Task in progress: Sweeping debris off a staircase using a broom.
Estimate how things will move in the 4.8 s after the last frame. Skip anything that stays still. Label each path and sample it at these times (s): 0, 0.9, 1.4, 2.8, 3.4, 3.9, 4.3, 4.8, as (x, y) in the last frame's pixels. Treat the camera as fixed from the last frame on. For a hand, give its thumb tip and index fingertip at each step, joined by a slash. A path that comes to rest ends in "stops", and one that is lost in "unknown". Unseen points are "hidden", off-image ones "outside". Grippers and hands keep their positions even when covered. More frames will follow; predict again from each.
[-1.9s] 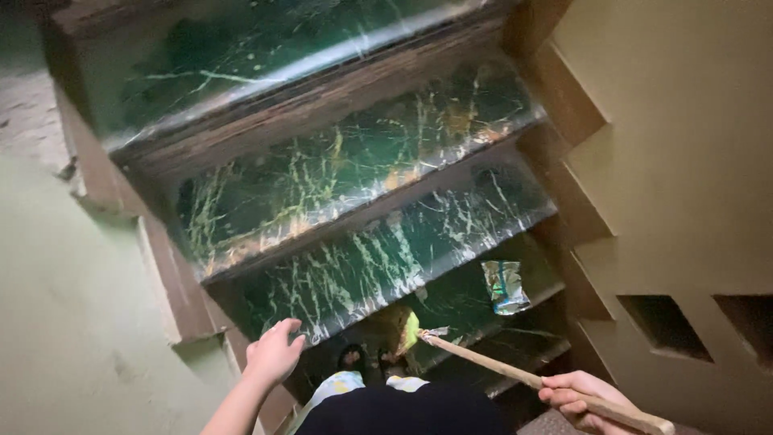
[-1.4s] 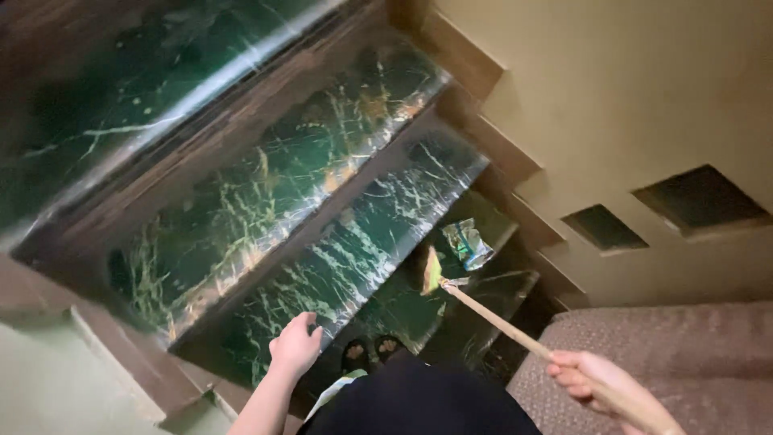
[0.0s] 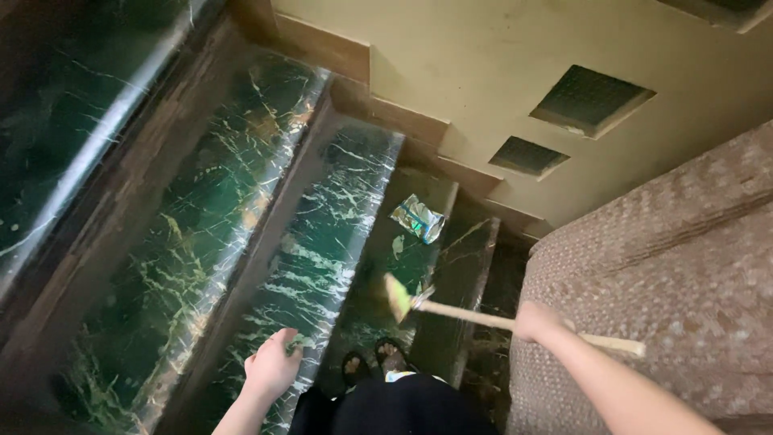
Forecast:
wooden-handled broom with green head: (495, 321) (532, 372) (548, 375) (485, 346) (497, 237) (491, 266) (519, 256) (540, 254)
crumpled silver-green foil wrapper: (418, 219) (418, 219) (418, 219) (418, 219) (445, 177) (471, 161) (471, 161) (526, 210)
left hand: (301, 349)/(293, 333) (333, 331)/(328, 312) (340, 321)/(336, 306) (325, 291)/(323, 273) (345, 252)/(340, 237) (367, 228)/(360, 215) (373, 224)/(366, 211) (380, 206)/(376, 192)
right hand: (518, 327)/(526, 322) (571, 393)/(567, 390) (599, 417)/(589, 402) (508, 358)/(515, 353) (512, 246)/(526, 247) (514, 280)/(520, 281) (532, 268)/(544, 269) (570, 297)/(578, 303)

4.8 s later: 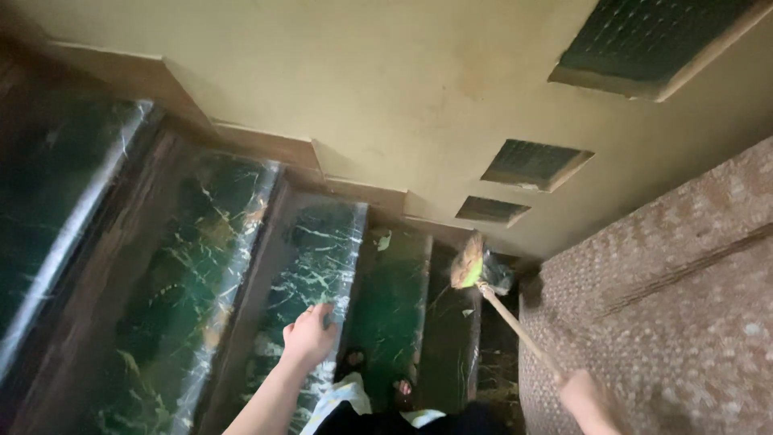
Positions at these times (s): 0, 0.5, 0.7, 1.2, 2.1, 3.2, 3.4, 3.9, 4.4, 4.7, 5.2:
wooden-handled broom with green head: (517, 329) (415, 327) (423, 324) (474, 322) (426, 306) (458, 311) (424, 314) (421, 306) (435, 314) (386, 302) (437, 313)
crumpled silver-green foil wrapper: (496, 275) (488, 300) stops
left hand: (334, 327)/(330, 309) (326, 302)/(325, 287) (315, 304)/(311, 287) (321, 295)/(321, 280) (305, 294)/(306, 279) (307, 291)/(309, 275) (306, 292)/(308, 277) (300, 289)/(300, 274) (304, 289)/(307, 277) (296, 289)/(299, 276) (297, 290)/(301, 278)
right hand: (556, 378)/(565, 381) (460, 366)/(453, 352) (453, 348)/(456, 350) (498, 378)/(500, 368) (453, 344)/(455, 344) (483, 363)/(486, 365) (456, 370)/(459, 360) (443, 339)/(448, 338) (470, 376)/(470, 367) (411, 334)/(416, 337) (463, 347)/(471, 360)

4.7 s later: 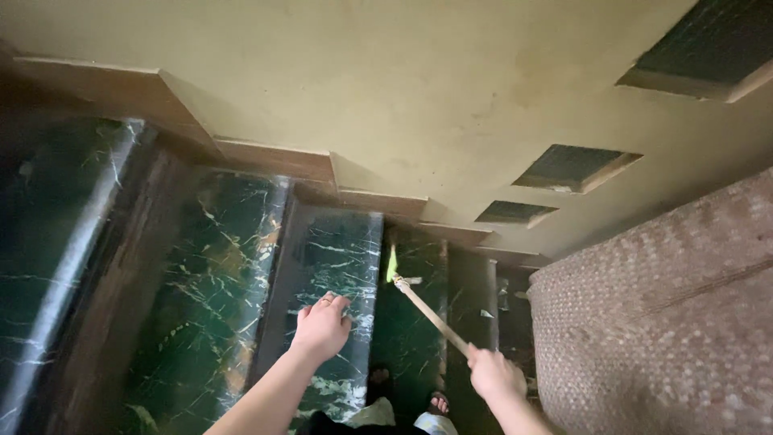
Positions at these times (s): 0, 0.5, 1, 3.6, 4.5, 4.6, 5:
wooden-handled broom with green head: (437, 323) (489, 328) (482, 344) (575, 403) (570, 356) (588, 356) (605, 357)
left hand: (347, 321)/(346, 305) (347, 322)/(347, 307) (378, 323)/(378, 310) (500, 302)/(497, 290) (503, 289)/(502, 277) (509, 291)/(507, 279) (524, 308)/(517, 296)
right hand: (472, 357)/(475, 358) (526, 364)/(532, 376) (530, 413)/(528, 412) outside (613, 392)/(613, 399) (611, 369)/(610, 373) (626, 357)/(625, 362)

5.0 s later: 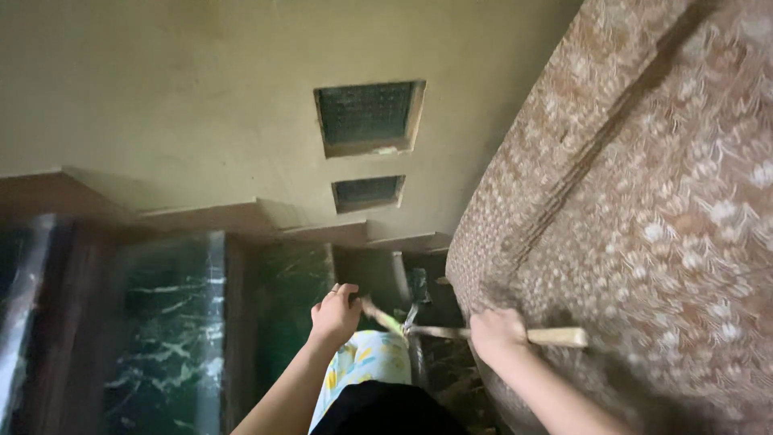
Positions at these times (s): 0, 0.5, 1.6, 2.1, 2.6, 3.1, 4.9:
wooden-handled broom with green head: (463, 334) (444, 377) (435, 342) (416, 340) (460, 328) (404, 322) (452, 324)
left hand: (358, 301)/(354, 289) (343, 349)/(340, 330) (341, 331)/(338, 318) (322, 339)/(320, 325) (328, 329)/(326, 315) (317, 331)/(314, 317) (345, 328)/(342, 316)
right hand: (482, 327)/(486, 332) (480, 391)/(478, 395) (487, 408)/(492, 410) (458, 367)/(463, 373) (503, 369)/(505, 369) (439, 336)/(446, 343) (519, 371)/(511, 363)

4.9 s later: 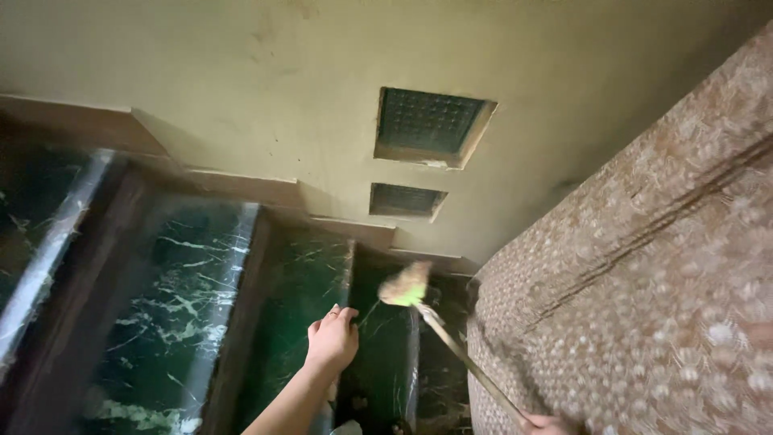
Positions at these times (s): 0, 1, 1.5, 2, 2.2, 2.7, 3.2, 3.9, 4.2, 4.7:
wooden-handled broom with green head: (459, 352) (503, 363) (496, 368) (470, 295) (468, 287) (461, 259) (456, 226) (455, 232) (441, 232) (437, 303)
left hand: (353, 326)/(353, 312) (376, 331)/(376, 315) (359, 325)/(358, 310) (345, 296)/(341, 282) (342, 286)/(338, 276) (324, 284)/(320, 270) (314, 302)/(306, 292) (347, 340)/(336, 337) (353, 360)/(339, 360) (374, 405)/(361, 406)
right hand: (518, 421)/(512, 410) (554, 426)/(548, 418) (519, 383)/(526, 395) (493, 300)/(494, 306) (485, 284)/(485, 287) (454, 254)/(458, 256) (446, 236)/(443, 234) (462, 226)/(464, 226) (471, 215)/(472, 215) (467, 284)/(460, 281)

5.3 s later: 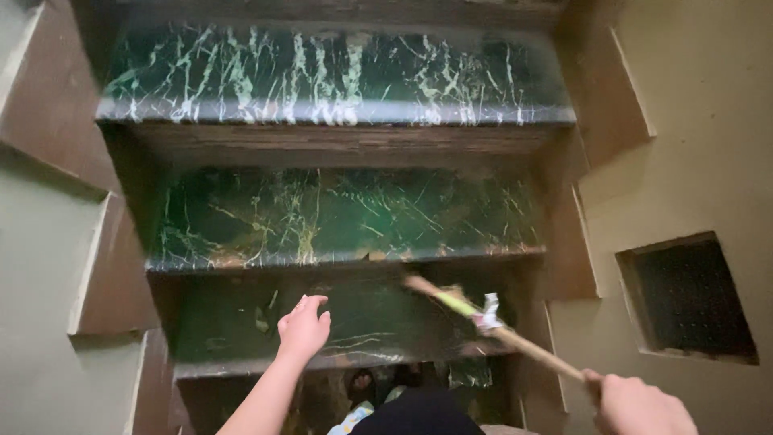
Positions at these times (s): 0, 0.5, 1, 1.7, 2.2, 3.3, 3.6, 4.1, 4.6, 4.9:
wooden-handled broom with green head: (525, 346) (476, 351) (402, 385) (409, 346) (380, 350) (321, 349) (311, 340) (283, 348) (283, 359) (278, 342)
left hand: (326, 315)/(322, 299) (314, 333)/(310, 318) (280, 363)/(274, 349) (284, 417)/(272, 405) outside/(260, 430) outside outside outside outside outside
right hand: (594, 397)/(589, 385) (496, 367)/(500, 376) (443, 401)/(447, 398) (468, 355)/(452, 348) (453, 352)/(427, 339) (382, 346)/(378, 338) (367, 337)/(361, 329) (352, 338)/(347, 331) (346, 345)/(336, 337) (344, 329)/(341, 318)

